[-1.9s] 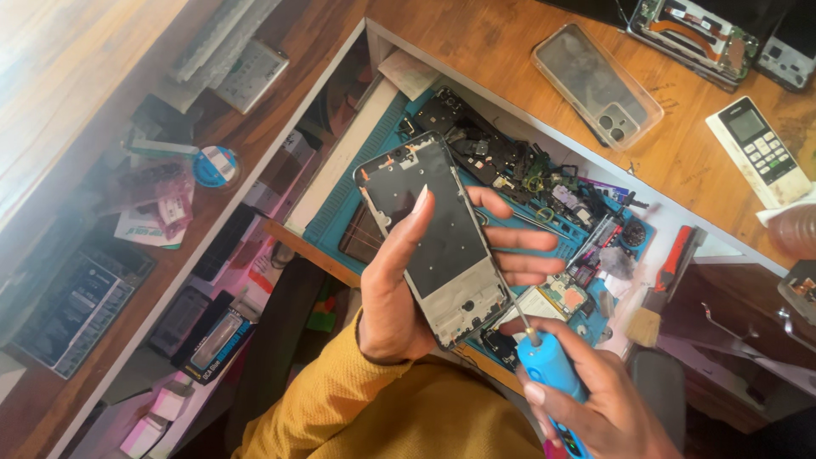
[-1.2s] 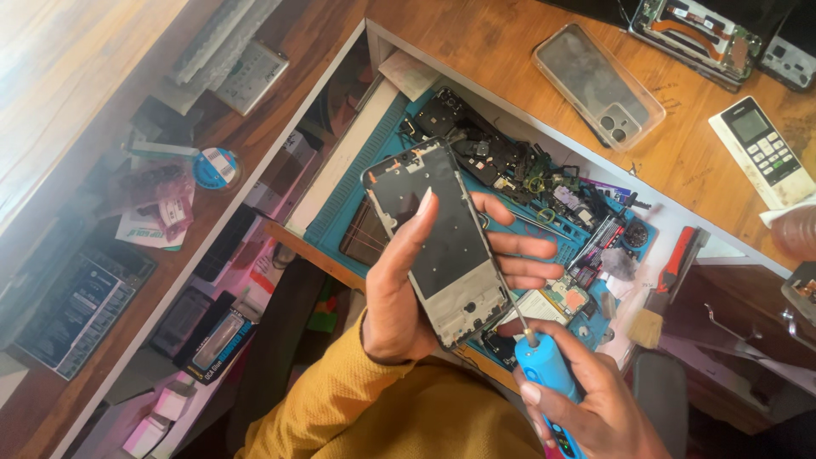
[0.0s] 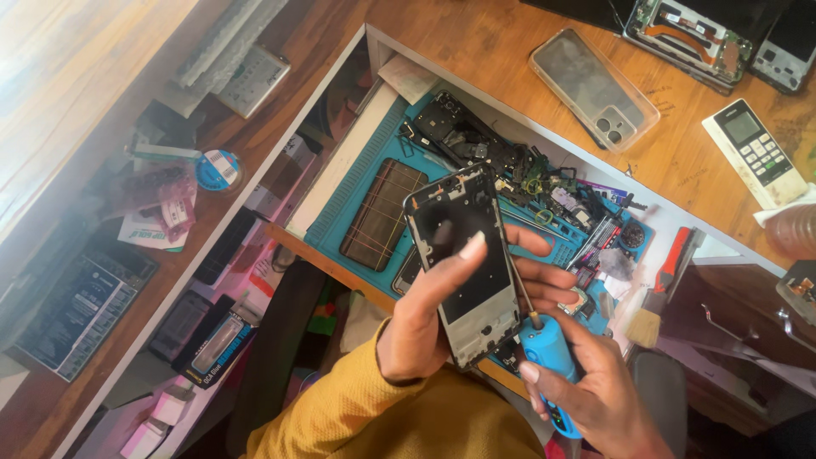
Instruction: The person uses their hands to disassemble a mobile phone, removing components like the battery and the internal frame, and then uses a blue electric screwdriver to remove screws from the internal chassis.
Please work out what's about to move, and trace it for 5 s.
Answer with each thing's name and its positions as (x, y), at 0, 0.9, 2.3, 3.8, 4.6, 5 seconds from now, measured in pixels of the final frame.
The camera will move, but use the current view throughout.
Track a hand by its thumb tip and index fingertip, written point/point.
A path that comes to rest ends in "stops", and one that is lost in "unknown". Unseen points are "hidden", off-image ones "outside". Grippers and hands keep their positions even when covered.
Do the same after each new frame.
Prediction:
black and silver phone chassis: (464, 265) (468, 268) (462, 271) (475, 298) (481, 312) (478, 350)
blue electric screwdriver: (549, 363) (531, 370) (538, 382) (545, 367) (575, 348) (612, 315)
left hand: (469, 233)/(540, 241) (491, 298)/(538, 232) (481, 308)/(517, 213) (491, 334)/(530, 265) (475, 351)/(506, 226) (457, 377)/(539, 245)
right hand: (527, 370)/(520, 318) (507, 372)/(498, 319) (516, 390)/(519, 311) (522, 371)/(519, 313) (549, 358)/(563, 303) (580, 326)/(597, 276)

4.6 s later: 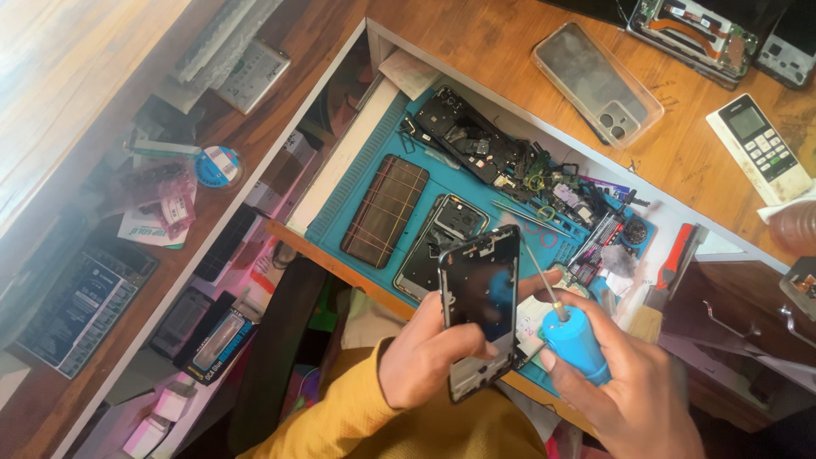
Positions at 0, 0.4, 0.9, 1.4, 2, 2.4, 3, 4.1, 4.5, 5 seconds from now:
black and silver phone chassis: (481, 310) (478, 348) (465, 318) (473, 306) (481, 305) (478, 303) (478, 311) (459, 326) stops
blue electric screwdriver: (575, 344) (612, 311) (602, 375) (539, 384) (536, 375) (526, 375) (535, 359) (590, 339) (595, 337) (599, 337)
left hand: (475, 349)/(505, 222) (457, 376)/(539, 242) (464, 345)/(524, 210) (488, 346)/(511, 196) (496, 345)/(506, 195) (490, 341)/(498, 196) (482, 347)/(507, 205) (451, 340)/(515, 236) (448, 343)/(514, 239) (448, 338)/(513, 243)
right hand: (549, 354)/(563, 299) (580, 322)/(597, 272) (570, 387)/(571, 312) (516, 390)/(517, 318) (514, 380)/(519, 310) (505, 374)/(512, 313) (516, 366)/(524, 302) (564, 359)/(569, 278) (570, 362)/(576, 277) (573, 362)/(578, 278)

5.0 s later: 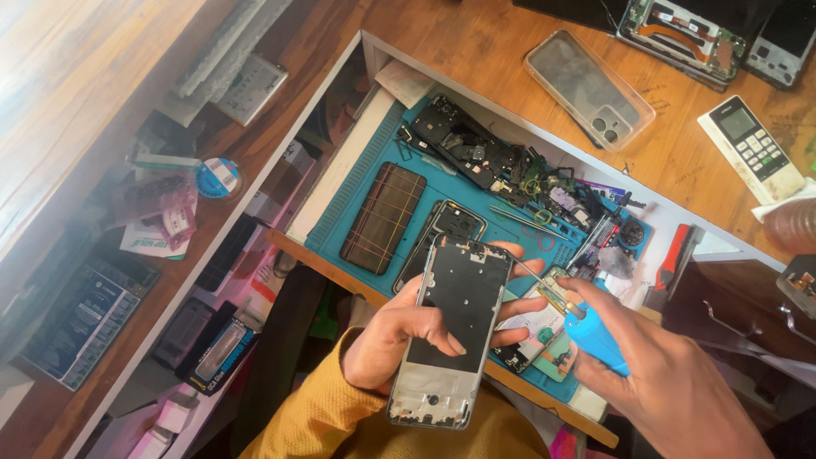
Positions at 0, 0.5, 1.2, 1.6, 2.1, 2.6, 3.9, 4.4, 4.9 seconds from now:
black and silver phone chassis: (451, 331) (451, 332) (442, 336) (437, 336) (435, 342) (444, 330) (445, 352) (455, 340) (454, 337)
blue electric screwdriver: (597, 339) (601, 339) (604, 326) (607, 327) (627, 342) (610, 362) (640, 360) (598, 350) (588, 345)
left hand: (445, 341)/(508, 247) (446, 344)/(508, 249) (432, 340)/(511, 260) (429, 339)/(513, 264) (419, 342)/(523, 264) (428, 345)/(516, 245) (428, 366)/(539, 261) (466, 348)/(523, 238) (473, 335)/(521, 245)
right hand: (572, 365)/(575, 282) (581, 369)/(582, 280) (593, 364)/(585, 270) (596, 363)/(583, 270) (596, 359)/(595, 278) (586, 379)/(580, 304) (602, 373)/(609, 289) (572, 372)/(574, 280) (562, 363)/(566, 275)

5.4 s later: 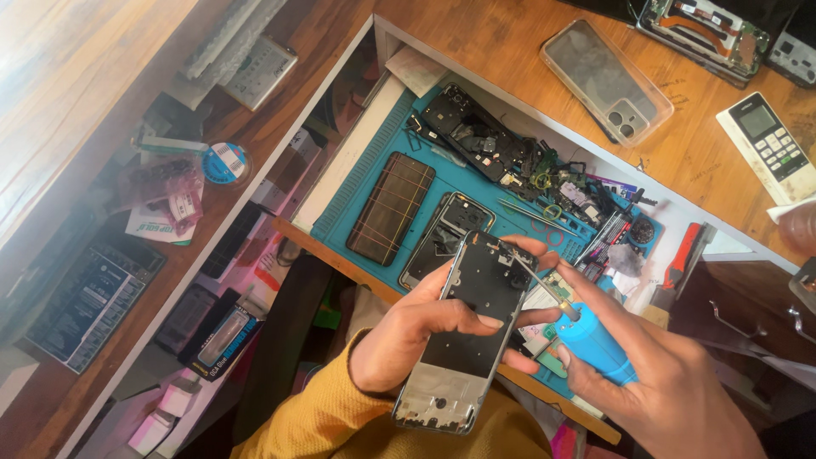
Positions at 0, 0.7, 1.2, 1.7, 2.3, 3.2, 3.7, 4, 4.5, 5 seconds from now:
black and silver phone chassis: (465, 331) (474, 339) (478, 312) (478, 312) (478, 309) (476, 309) (476, 310) (478, 312) (476, 317) (475, 319)
blue electric screwdriver: (593, 344) (598, 337) (574, 357) (559, 361) (549, 362) (547, 364) (546, 365) (552, 363) (558, 366) (564, 367)
left hand: (480, 326)/(533, 244) (488, 332)/(537, 253) (495, 262)/(514, 208) (497, 258)/(493, 260) (496, 253)/(492, 261) (495, 254)/(499, 254) (498, 257)/(497, 254) (500, 260)/(496, 260) (498, 263)/(503, 258) (497, 264)/(503, 261)
right hand: (569, 365)/(572, 276) (568, 356)/(579, 274) (552, 364)/(557, 277) (533, 368)/(532, 287) (523, 368)/(530, 285) (521, 372)/(527, 289) (521, 372)/(528, 289) (526, 372)/(538, 287) (529, 371)/(533, 289) (537, 373)/(541, 296)

